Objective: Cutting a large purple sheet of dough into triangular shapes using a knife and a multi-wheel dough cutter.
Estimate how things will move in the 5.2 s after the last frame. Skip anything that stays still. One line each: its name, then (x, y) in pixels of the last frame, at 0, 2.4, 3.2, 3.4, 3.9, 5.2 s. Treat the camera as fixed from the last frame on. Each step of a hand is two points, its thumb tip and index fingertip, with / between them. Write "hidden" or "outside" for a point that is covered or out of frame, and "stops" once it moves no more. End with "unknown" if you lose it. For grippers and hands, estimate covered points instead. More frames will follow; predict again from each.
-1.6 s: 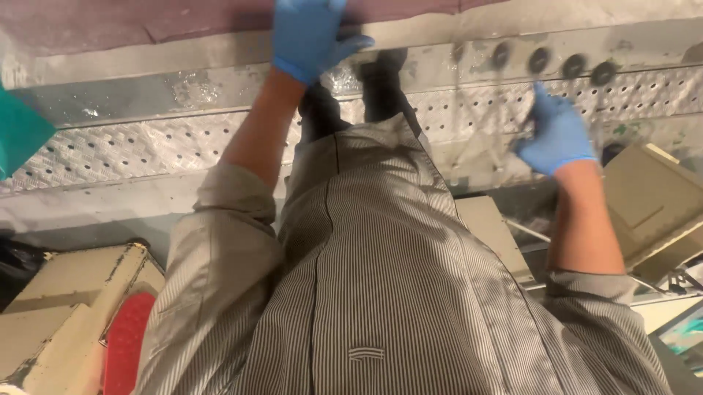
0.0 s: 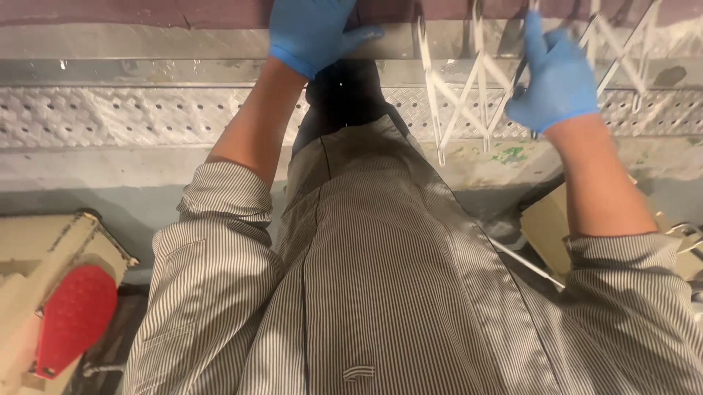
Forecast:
metal multi-wheel accordion dough cutter: (533, 64) (586, 183) outside outside outside hidden
left hand: (377, 28)/(347, 5) (378, 56)/(361, 8) (370, 101)/(359, 54) (371, 103)/(363, 53) (369, 91)/(355, 43) (397, 91)/(360, 97)
right hand: (520, 92)/(532, 15) (541, 188)/(566, 134) (641, 96)/(685, 39) (635, 101)/(678, 41) (616, 155)/(624, 112) outside

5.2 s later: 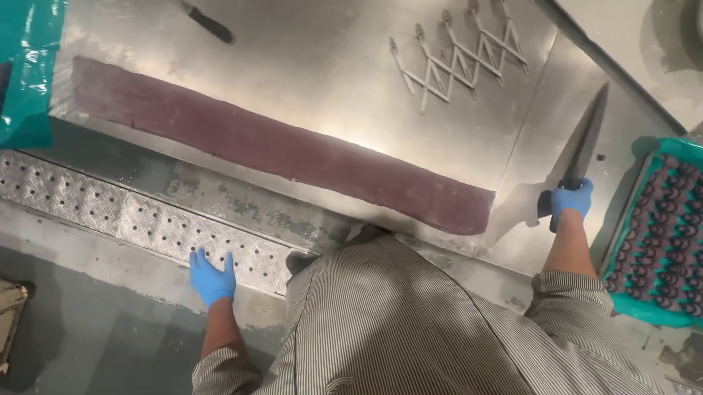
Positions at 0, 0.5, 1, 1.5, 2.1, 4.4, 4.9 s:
large black-handled knife: (585, 145) (520, 163) (434, 179) (254, 194) (114, 148) (139, 156) (137, 151)
left hand: (230, 254)/(199, 247) (175, 246)/(149, 231) (166, 174)/(144, 153) (145, 144)/(143, 137) (103, 120)/(106, 124) unknown
right hand: (557, 191)/(576, 179) (494, 181)/(494, 183) (415, 213)/(419, 206) (247, 221)/(253, 207) (104, 168)/(122, 168) (116, 167)/(134, 166) (112, 163)/(133, 169)

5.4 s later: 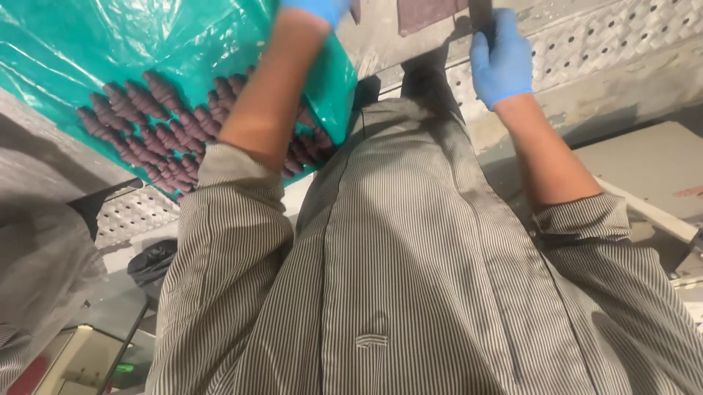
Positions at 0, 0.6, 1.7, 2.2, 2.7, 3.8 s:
large black-handled knife: (481, 16) (435, 22) (458, 28) (451, 24) (464, 34) (446, 24)
purple dough triangle: hidden (405, 21) (399, 33) (350, 76) stops
right hand: (478, 35)/(483, 19) (435, 41)/(448, 32) (451, 48)/(468, 23) (444, 53)/(461, 44) (461, 65)/(472, 51) (460, 44)/(474, 30)

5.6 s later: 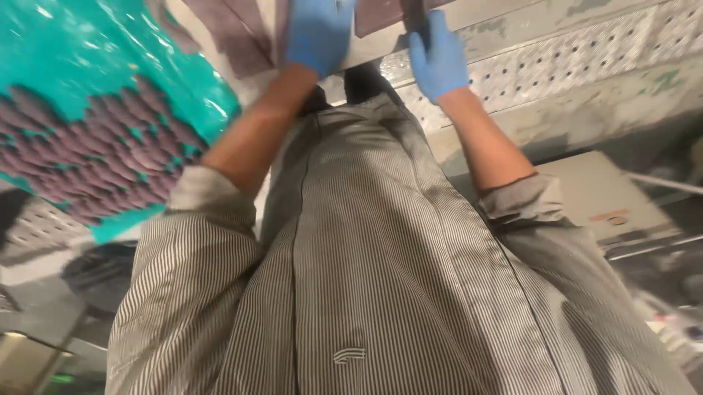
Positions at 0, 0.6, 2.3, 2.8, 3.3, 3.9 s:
large black-handled knife: (414, 16) (388, 1) outside outside outside outside
purple dough triangle: (286, 27) (233, 34) stops
left hand: (345, 22)/(347, 11) (353, 34)/(335, 7) unknown
right hand: (413, 35)/(422, 22) (388, 31)/(401, 24) (367, 29)/(385, 20) (427, 17)/(435, 7) (404, 3)/outside (402, 2)/outside

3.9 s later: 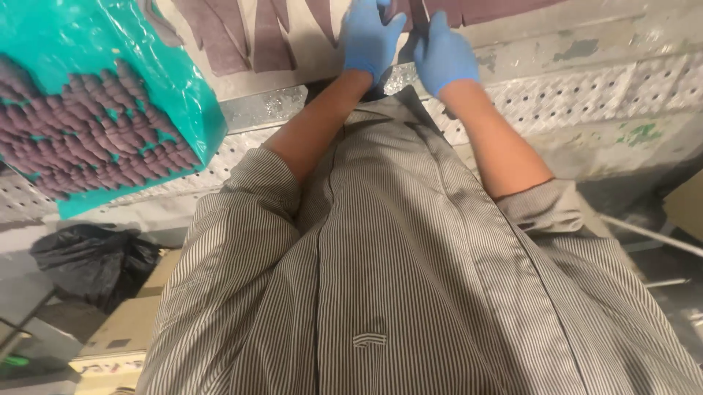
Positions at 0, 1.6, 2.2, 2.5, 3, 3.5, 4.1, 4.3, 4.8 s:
large black-handled knife: (418, 16) (415, 27) (456, 31) (459, 17) (452, 18) (471, 33) (443, 39) (436, 36) (441, 21)
purple dough triangle: hidden hidden (432, 20) (432, 20) (433, 20) (386, 23) hidden hidden hidden
right hand: (419, 40)/(433, 29) (412, 62)/(428, 58) (455, 49)/(466, 41) (455, 49)/(467, 41) (452, 50)/(463, 47) (459, 61)/(470, 50) (430, 65)/(441, 63) (426, 62)/(440, 62) (434, 65)/(448, 60)

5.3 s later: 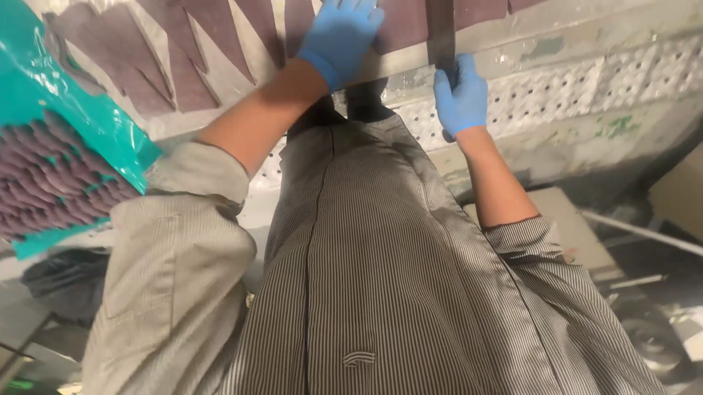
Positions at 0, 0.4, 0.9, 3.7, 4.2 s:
large black-handled knife: (442, 33) (447, 36) (439, 31) outside outside
purple dough triangle: (313, 16) (314, 26) (314, 37) hidden hidden
left hand: (368, 31)/(374, 19) (359, 41)/(355, 43) (414, 62)/(384, 27) unknown
right hand: (442, 72)/(446, 66) (449, 64)/(456, 53) (440, 65)/(449, 59) (419, 35)/(425, 21) (401, 18)/(413, 7)

